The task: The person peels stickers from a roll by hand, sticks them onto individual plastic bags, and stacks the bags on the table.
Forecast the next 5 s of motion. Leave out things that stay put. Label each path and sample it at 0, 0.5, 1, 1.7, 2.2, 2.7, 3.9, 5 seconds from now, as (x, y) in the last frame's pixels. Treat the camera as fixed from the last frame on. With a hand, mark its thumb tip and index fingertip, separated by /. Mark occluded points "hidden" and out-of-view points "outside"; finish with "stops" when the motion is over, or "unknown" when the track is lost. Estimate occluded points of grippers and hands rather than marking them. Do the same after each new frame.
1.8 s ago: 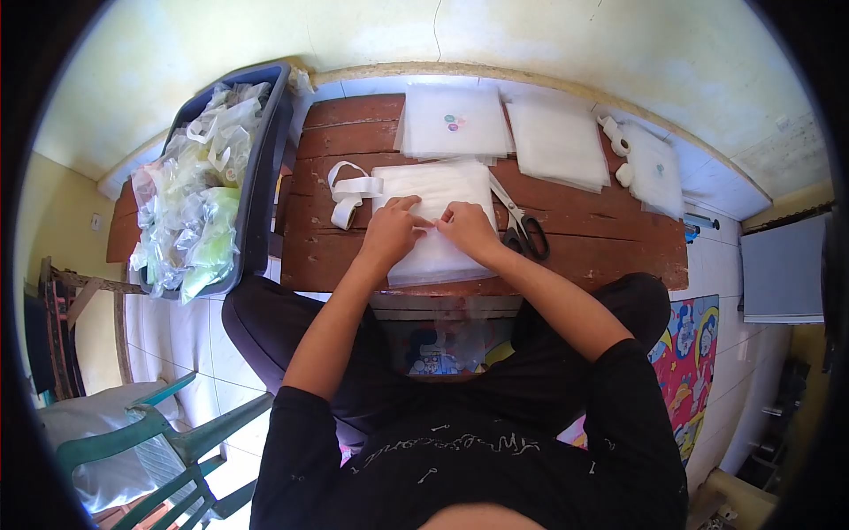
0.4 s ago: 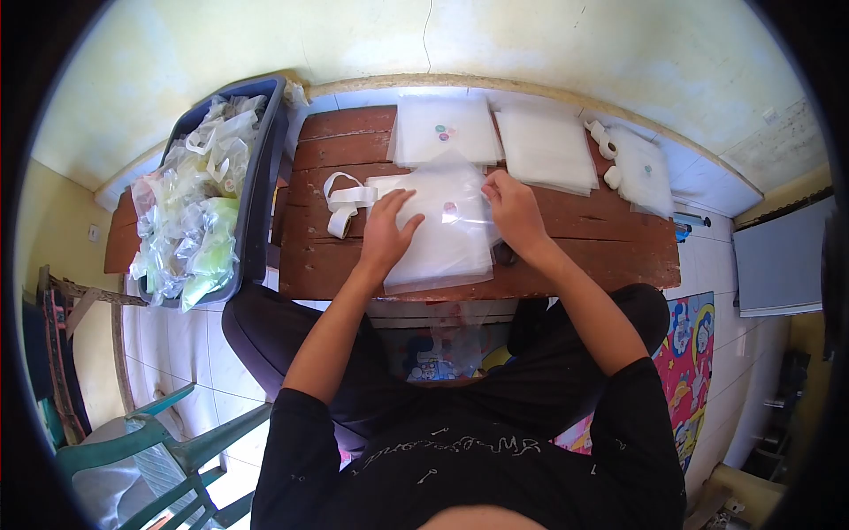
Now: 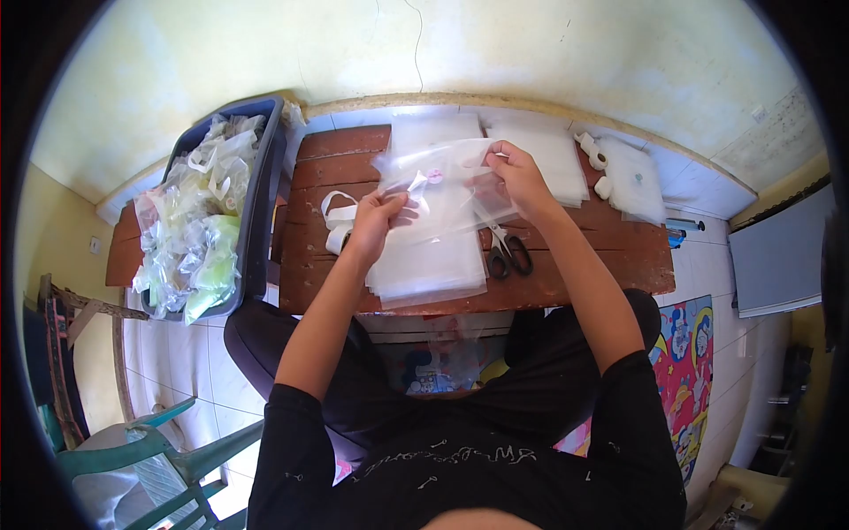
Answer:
clear plastic bag with round sticker: (440, 185) (440, 148) stops
sticker roll: (338, 240) (338, 240) (338, 240) (339, 239) (339, 238) (345, 221) (351, 211) (391, 233)
white backing paper strip: (338, 208) (338, 208) (338, 208) (338, 208) (346, 209) (344, 204) (378, 201) (389, 204)
left hand: (402, 195)/(403, 183) (402, 159)/(391, 142) (408, 160)/(408, 147) (386, 202)/(382, 194) (339, 254)/(326, 233) (355, 232)/(340, 217) (368, 216)/(361, 211) (396, 206)/(403, 223)
right hand: (487, 157)/(479, 157) (482, 140)/(481, 143) (453, 159)/(455, 139) (424, 195)/(422, 186) (362, 249)/(351, 235) (366, 244)/(354, 225) (393, 197)/(388, 195) (433, 218)/(425, 198)

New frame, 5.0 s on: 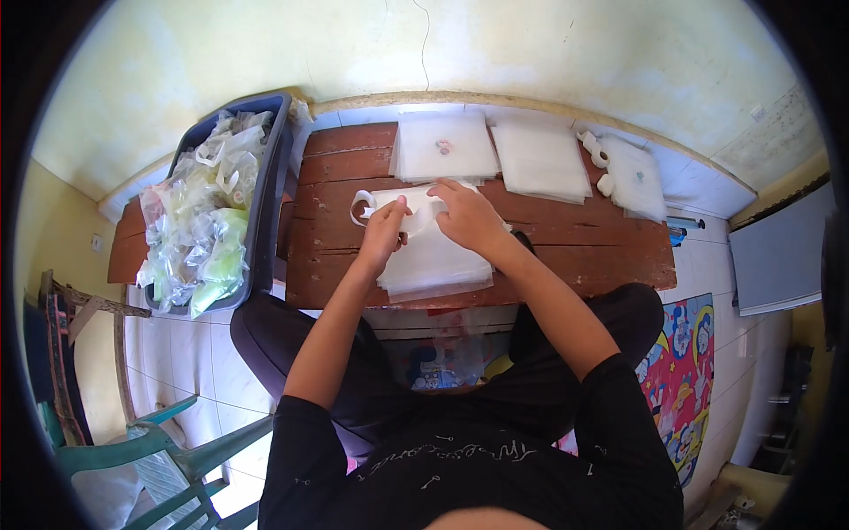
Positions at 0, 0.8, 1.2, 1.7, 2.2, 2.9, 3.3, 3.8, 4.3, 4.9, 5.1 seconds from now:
sticker roll: (398, 228) (399, 227) (400, 231) (400, 225) (397, 235) (378, 226) (360, 202) (354, 209) (348, 217) stops
white backing paper strip: (398, 199) (418, 219) (419, 247) (417, 244) (418, 235) (412, 208) (423, 200) (421, 188) (416, 199) (404, 205) (407, 206)
left hand: (406, 200)/(411, 217) (412, 213)/(414, 223) (413, 224)/(411, 237) (408, 212)/(413, 225) (416, 231)/(413, 239) (391, 207)/(396, 216) (373, 198)/(367, 196) (392, 210)/(382, 194) (410, 224)/(409, 206) (407, 215)/(396, 184) (407, 193)/(406, 177)
right hand: (441, 212)/(434, 192) (420, 219)/(425, 213) (419, 234)/(425, 228) (411, 223)/(418, 214) (420, 238)/(422, 228) (399, 216)/(400, 206) (421, 169)/(426, 159) (437, 200)/(435, 192) (426, 233)/(426, 226) (420, 207)/(418, 205) (414, 193)/(411, 193)

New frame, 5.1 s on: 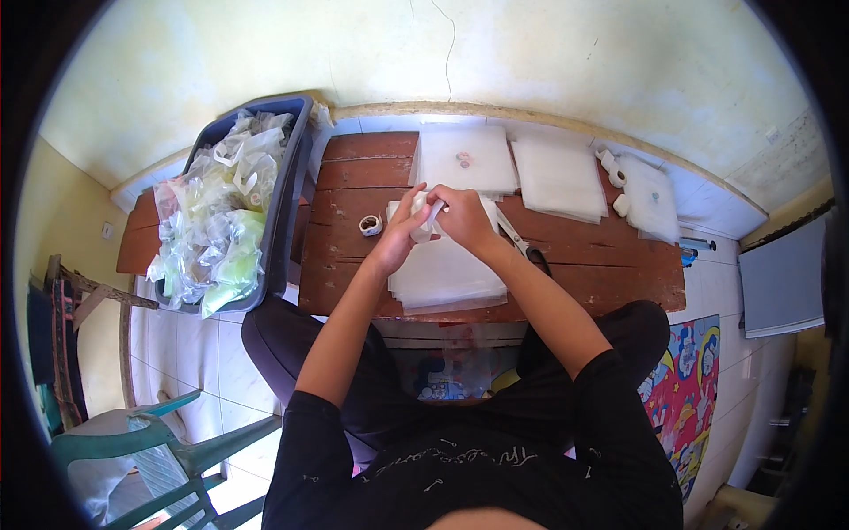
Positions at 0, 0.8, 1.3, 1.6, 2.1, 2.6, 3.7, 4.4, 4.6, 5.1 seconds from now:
white backing paper strip: (426, 219) (406, 217) (418, 218) (401, 221) (440, 209) (428, 221) (445, 216) (433, 220) (432, 207) (414, 178)
left hand: (428, 207)/(426, 190) (382, 192)/(390, 203) (409, 203)/(410, 203) (391, 210)/(392, 201) (420, 203)/(428, 201) (441, 211)/(440, 197) (442, 221)/(441, 200) (428, 218)/(429, 214) (428, 215)/(429, 208) (414, 181)/(413, 177)
right hand: (434, 207)/(431, 207) (407, 223)/(407, 209) (426, 224)/(427, 206) (416, 268)/(402, 241) (443, 198)/(442, 193) (452, 216)/(445, 215) (454, 213)/(451, 206) (439, 215)/(439, 213) (442, 201)/(440, 196) (425, 170)/(421, 165)

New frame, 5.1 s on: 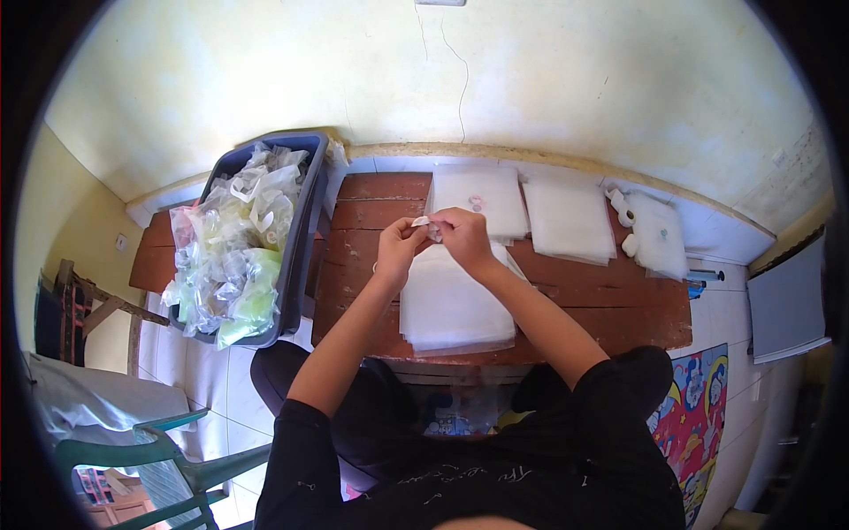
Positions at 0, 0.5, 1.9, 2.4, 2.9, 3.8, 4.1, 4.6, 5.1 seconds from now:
sticker roll: (377, 268) (377, 268) (377, 268) (381, 268) (386, 269) (454, 291) (452, 289) (453, 296) (455, 299)
white backing paper strip: (427, 225) (429, 192) hidden hidden hidden hidden hidden hidden hidden
left hand: (428, 228)/(427, 224) (423, 194)/(424, 184) (404, 196)/(405, 191) (419, 263)/(421, 255) (389, 282)/(385, 252) (459, 285)/(462, 282) (456, 283)/(458, 281) (462, 289)/(466, 289) (465, 292)/(465, 289)
right hand: (438, 218)/(434, 213) (428, 194)/(426, 189) (433, 191)/(427, 187) (448, 254)/(443, 251) (401, 270)/(392, 259) (467, 277)/(472, 269) (469, 279)/(474, 272) (469, 294)/(469, 285) (473, 289)/(473, 286)

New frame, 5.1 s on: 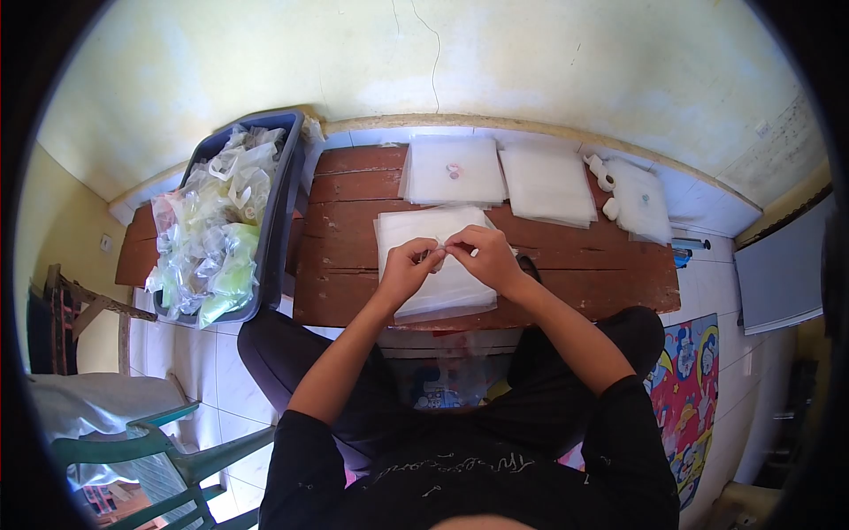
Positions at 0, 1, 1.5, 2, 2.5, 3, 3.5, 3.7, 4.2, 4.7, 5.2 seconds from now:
sticker roll: (432, 258) (368, 229) stops
small round sticker: (443, 248) (436, 247) (440, 254) (435, 252) (437, 245) (440, 260) (435, 263) (435, 265) (435, 263) (437, 263) hidden
left hand: (443, 253)/(443, 251) (376, 232)/(369, 217) (398, 224)/(389, 204) (430, 250)/(429, 241) (430, 247)/(429, 239) (420, 272)/(425, 256) (421, 272)/(428, 257) (420, 271)/(430, 260) (419, 271)/(431, 260) (418, 272)/(431, 260) (410, 254)/(411, 245)
right hand: (450, 248)/(450, 245) (441, 247)/(439, 240) (448, 251)/(444, 240) (442, 253)/(440, 241) (443, 245)/(446, 247) (444, 257)/(446, 262) (438, 260)/(440, 265) (440, 260)/(441, 265) (441, 258)/(446, 264) (447, 257)/(456, 251) (437, 256)/(437, 250)

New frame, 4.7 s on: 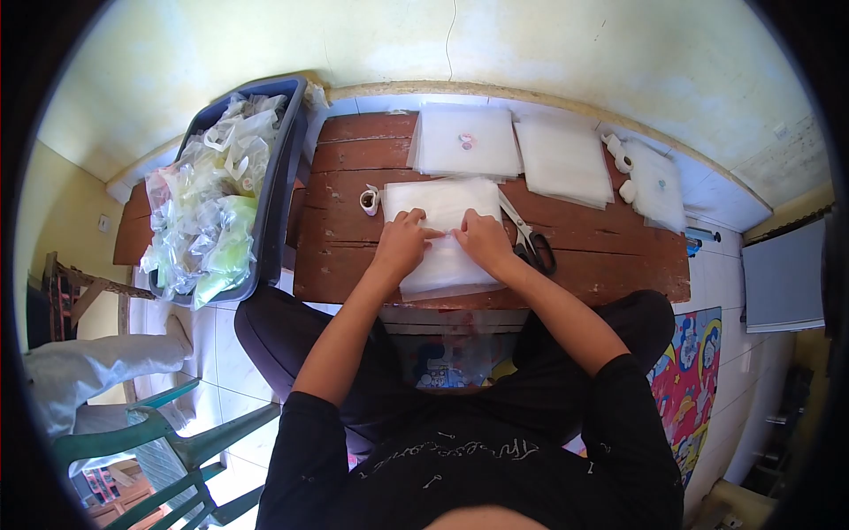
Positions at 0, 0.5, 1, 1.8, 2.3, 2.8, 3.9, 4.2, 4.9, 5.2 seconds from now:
sticker roll: (370, 200) (370, 200) (370, 201) (446, 222) (451, 247) (452, 236) (412, 212) (361, 202) (352, 209) (352, 209)
left hand: (427, 247)/(441, 235) (420, 228)/(420, 218) (377, 213)/(365, 187) (455, 235)/(454, 210) (451, 225)/(458, 241) (459, 233)/(463, 234) (427, 219)/(423, 210) (371, 209)/(356, 192) (438, 268)/(445, 259) (440, 246)/(441, 241)
right hand: (458, 232)/(467, 225) (448, 231)/(448, 225) (381, 200)/(372, 191) (463, 217)/(460, 199) (471, 229)/(470, 202) (481, 215)/(483, 201) (467, 225)/(467, 215) (457, 230)/(454, 217) (469, 275)/(460, 254) (468, 240)/(475, 221)

